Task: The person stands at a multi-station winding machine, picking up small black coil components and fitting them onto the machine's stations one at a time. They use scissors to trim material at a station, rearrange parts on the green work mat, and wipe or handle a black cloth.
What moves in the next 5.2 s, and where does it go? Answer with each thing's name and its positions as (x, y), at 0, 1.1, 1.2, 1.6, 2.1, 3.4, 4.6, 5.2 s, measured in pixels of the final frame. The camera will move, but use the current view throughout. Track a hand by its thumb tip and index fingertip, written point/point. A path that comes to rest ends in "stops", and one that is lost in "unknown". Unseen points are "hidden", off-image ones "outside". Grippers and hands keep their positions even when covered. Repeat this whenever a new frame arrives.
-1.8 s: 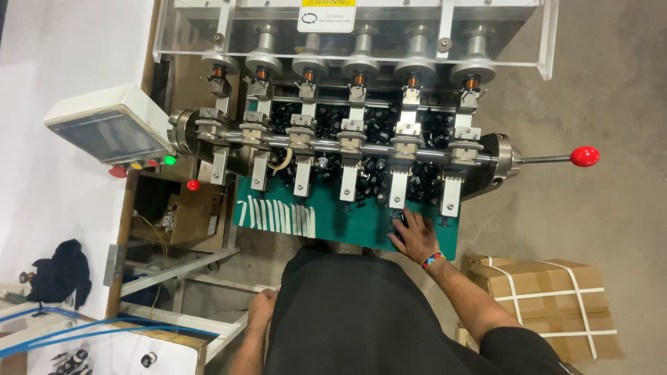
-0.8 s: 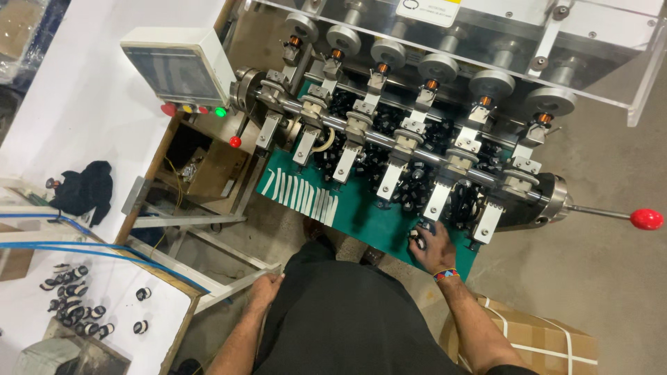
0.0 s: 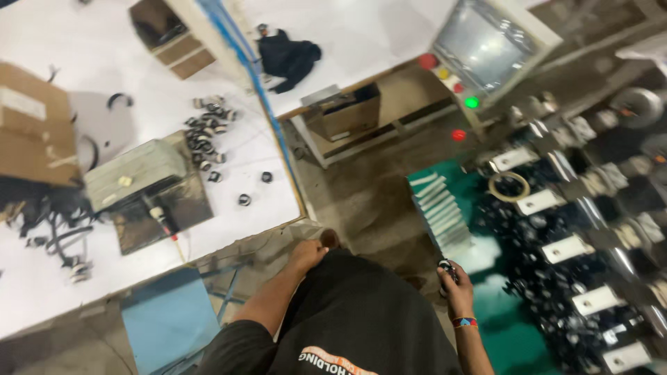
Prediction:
black cloth: (288, 57) (288, 57) (288, 57) (329, 56) (356, 58) (386, 166) (402, 181) (441, 217)
left hand: (335, 245)/(326, 244) (325, 166)/(321, 155) (362, 155)/(358, 135) (350, 79)/(347, 55) (383, 93)/(382, 77) (408, 152)/(420, 141) (396, 162)/(402, 166) (438, 188)/(437, 181)
right hand: (439, 266)/(444, 258) (333, 206)/(333, 188) (382, 219)/(388, 207) (477, 290)/(486, 292) (440, 202)/(440, 193) (379, 153)/(376, 149) (388, 157)/(384, 156) (428, 226)/(430, 203)

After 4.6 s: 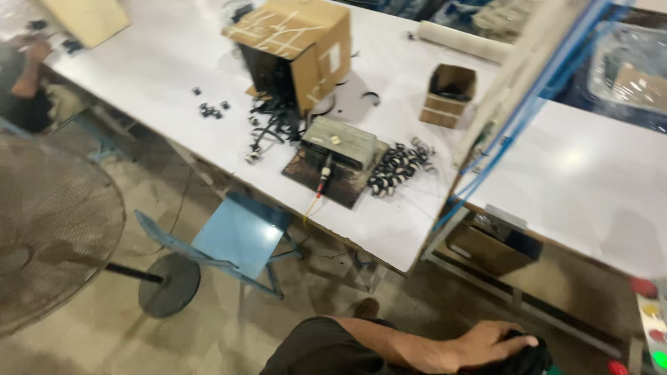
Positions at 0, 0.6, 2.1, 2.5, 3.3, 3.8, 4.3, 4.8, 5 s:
black cloth: (521, 359) outside outside outside outside outside outside outside outside
left hand: (528, 339)/(522, 347) outside outside (451, 367)/(454, 364) (436, 340)/(437, 335) (403, 323)/(396, 316) (425, 350)/(420, 347) (422, 353)/(415, 347) (419, 361)/(414, 354)
right hand: (505, 323)/(501, 318) outside outside outside outside outside outside outside outside

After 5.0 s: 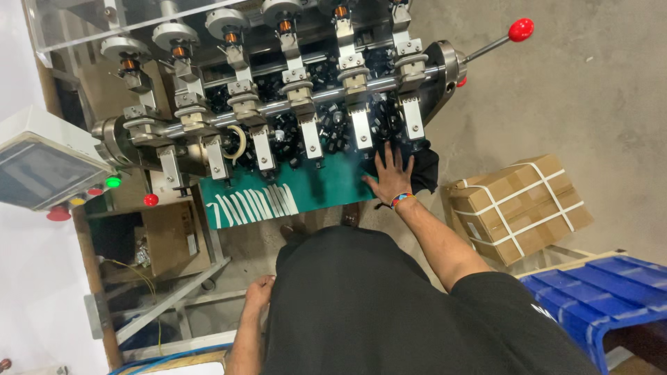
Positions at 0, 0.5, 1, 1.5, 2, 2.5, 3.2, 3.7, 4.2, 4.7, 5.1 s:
black cloth: (417, 167) (383, 176) (346, 170) (349, 168) (367, 172) (300, 190) (117, 292) (56, 328) (85, 304) stops
masking tape roll: (236, 142) (236, 142) (236, 142) (236, 142) (236, 142) (236, 142) (236, 142) (220, 140) (299, 209) (355, 221) (393, 214)
left hand: (279, 267)/(279, 267) (274, 285)/(276, 285) (270, 297)/(267, 295) (266, 284)/(265, 282) (262, 255)/(257, 255) (300, 191)/(288, 173) (106, 307)/(94, 306) (40, 334)/(17, 347) (223, 213)/(218, 215) (350, 222)/(345, 209) (372, 191)/(365, 182)
right hand: (364, 176)/(378, 149) (335, 215)/(338, 185) (292, 202)/(296, 170) (297, 196)/(300, 166) (340, 196)/(328, 183) (312, 172)/(301, 176) (274, 163)/(278, 155) (272, 144)/(269, 140) (329, 212)/(334, 208) (353, 231)/(354, 221) (377, 211)/(371, 223)

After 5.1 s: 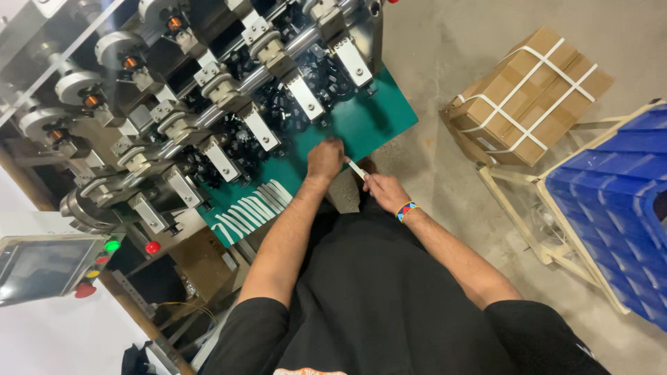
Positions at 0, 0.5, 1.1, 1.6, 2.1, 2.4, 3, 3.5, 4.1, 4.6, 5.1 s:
masking tape roll: (367, 179) (370, 175) (363, 190) (363, 178) (356, 195) (360, 187) (353, 196) (350, 190) (344, 198) (348, 187) (342, 200)
white tape strip: (354, 168) (353, 160) (348, 151) stops
white tape strip: hidden hidden hidden hidden hidden (346, 172) (337, 157) stops
left hand: (352, 156)/(342, 150) (340, 141)/(335, 138) (365, 194)/(352, 184) (341, 149)/(334, 144) (354, 199)/(343, 192) (338, 160)/(326, 158) (354, 199)/(340, 192) (331, 157)/(320, 146) (345, 197)/(333, 189) (326, 157)/(318, 154) (342, 199)/(330, 195)
right hand: (364, 174)/(365, 188) (359, 167)/(360, 183) (353, 205)/(357, 195) (352, 170)/(354, 181) (343, 211)/(344, 196) (352, 180)/(351, 195) (340, 209)/(343, 199) (340, 176)/(343, 195) (333, 207)/(334, 192) (340, 179)/(340, 194) (328, 211)/(332, 206)

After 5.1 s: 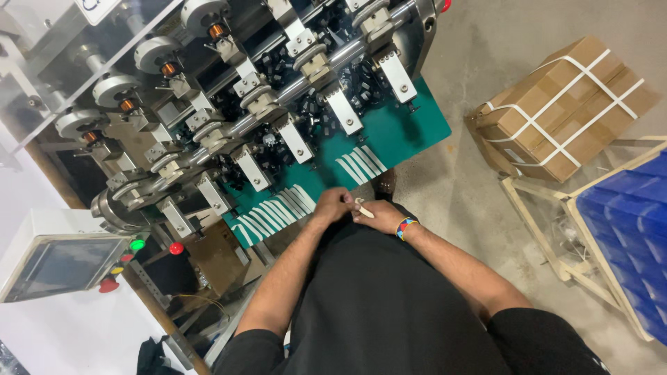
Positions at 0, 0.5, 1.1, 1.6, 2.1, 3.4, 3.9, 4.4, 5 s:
masking tape roll: (363, 207) (362, 197) (359, 205) (388, 194) (403, 111) (413, 113) (413, 113) (408, 110) (368, 206)
rotating shaft with six coil holders: (276, 100) (276, 100) (276, 100) (276, 100) (276, 100) (282, 101) (269, 107) (249, 118) (249, 118)
short lever with small red knob: (176, 248) (176, 248) (176, 248) (176, 248) (176, 248) (176, 229) (179, 239) (184, 242) (184, 242)
white tape strip: hidden hidden (345, 191) (340, 174) stops
left hand: (362, 205)/(350, 200) (340, 163)/(328, 152) (340, 175)/(333, 173) (336, 203)/(325, 198) (196, 241)/(212, 232) (186, 204)/(194, 206) (148, 235)/(176, 214) (225, 226)/(250, 217) (368, 216)/(356, 209)
right hand: (348, 218)/(352, 212) (353, 196)/(366, 209) (353, 196)/(351, 211) (376, 199)/(379, 196) (382, 147)/(380, 135) outside outside (420, 118)/(408, 102) (371, 221)/(368, 211)

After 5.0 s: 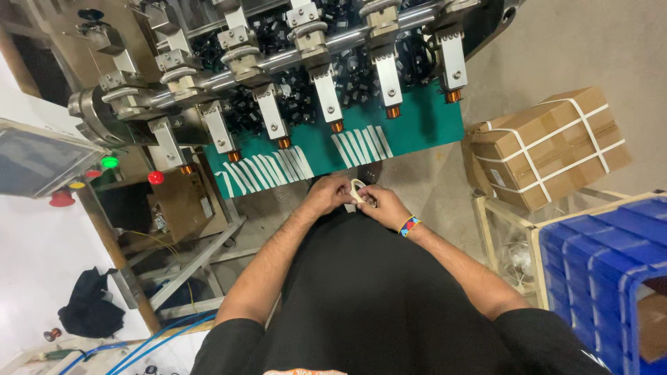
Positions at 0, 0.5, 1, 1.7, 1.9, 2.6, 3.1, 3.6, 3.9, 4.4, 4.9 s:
masking tape roll: (360, 192) (348, 197) (346, 198) (347, 197) (348, 197) (344, 194) (343, 194) (336, 196) (340, 195) (336, 195) (335, 193)
white tape strip: hidden (344, 181) (343, 159) (346, 162) (345, 159) stops
white tape strip: hidden hidden hidden hidden hidden (338, 183) (337, 161) (337, 155) stops
white tape strip: hidden hidden hidden hidden hidden hidden hidden (332, 183) (332, 162) stops
white tape strip: hidden hidden hidden hidden hidden hidden hidden hidden hidden (332, 186) (323, 163)
left hand: (357, 201)/(347, 191) (343, 173)/(335, 167) (340, 144)/(336, 139) (339, 142)/(337, 139) (338, 143)/(337, 137) (339, 180)/(331, 175) (332, 144)/(327, 135) (330, 174)/(322, 168) (326, 147)/(320, 141) (334, 192)/(325, 183) (323, 150)/(318, 139)
right hand: (359, 207)/(358, 197) (351, 189)/(348, 199) (352, 168)/(349, 181) (356, 176)/(353, 188) (351, 173)/(349, 186) (337, 194)/(336, 193) (339, 174)/(338, 190) (333, 192)/(330, 197) (335, 174)/(332, 189) (323, 201)/(328, 198) (326, 176)/(328, 190)

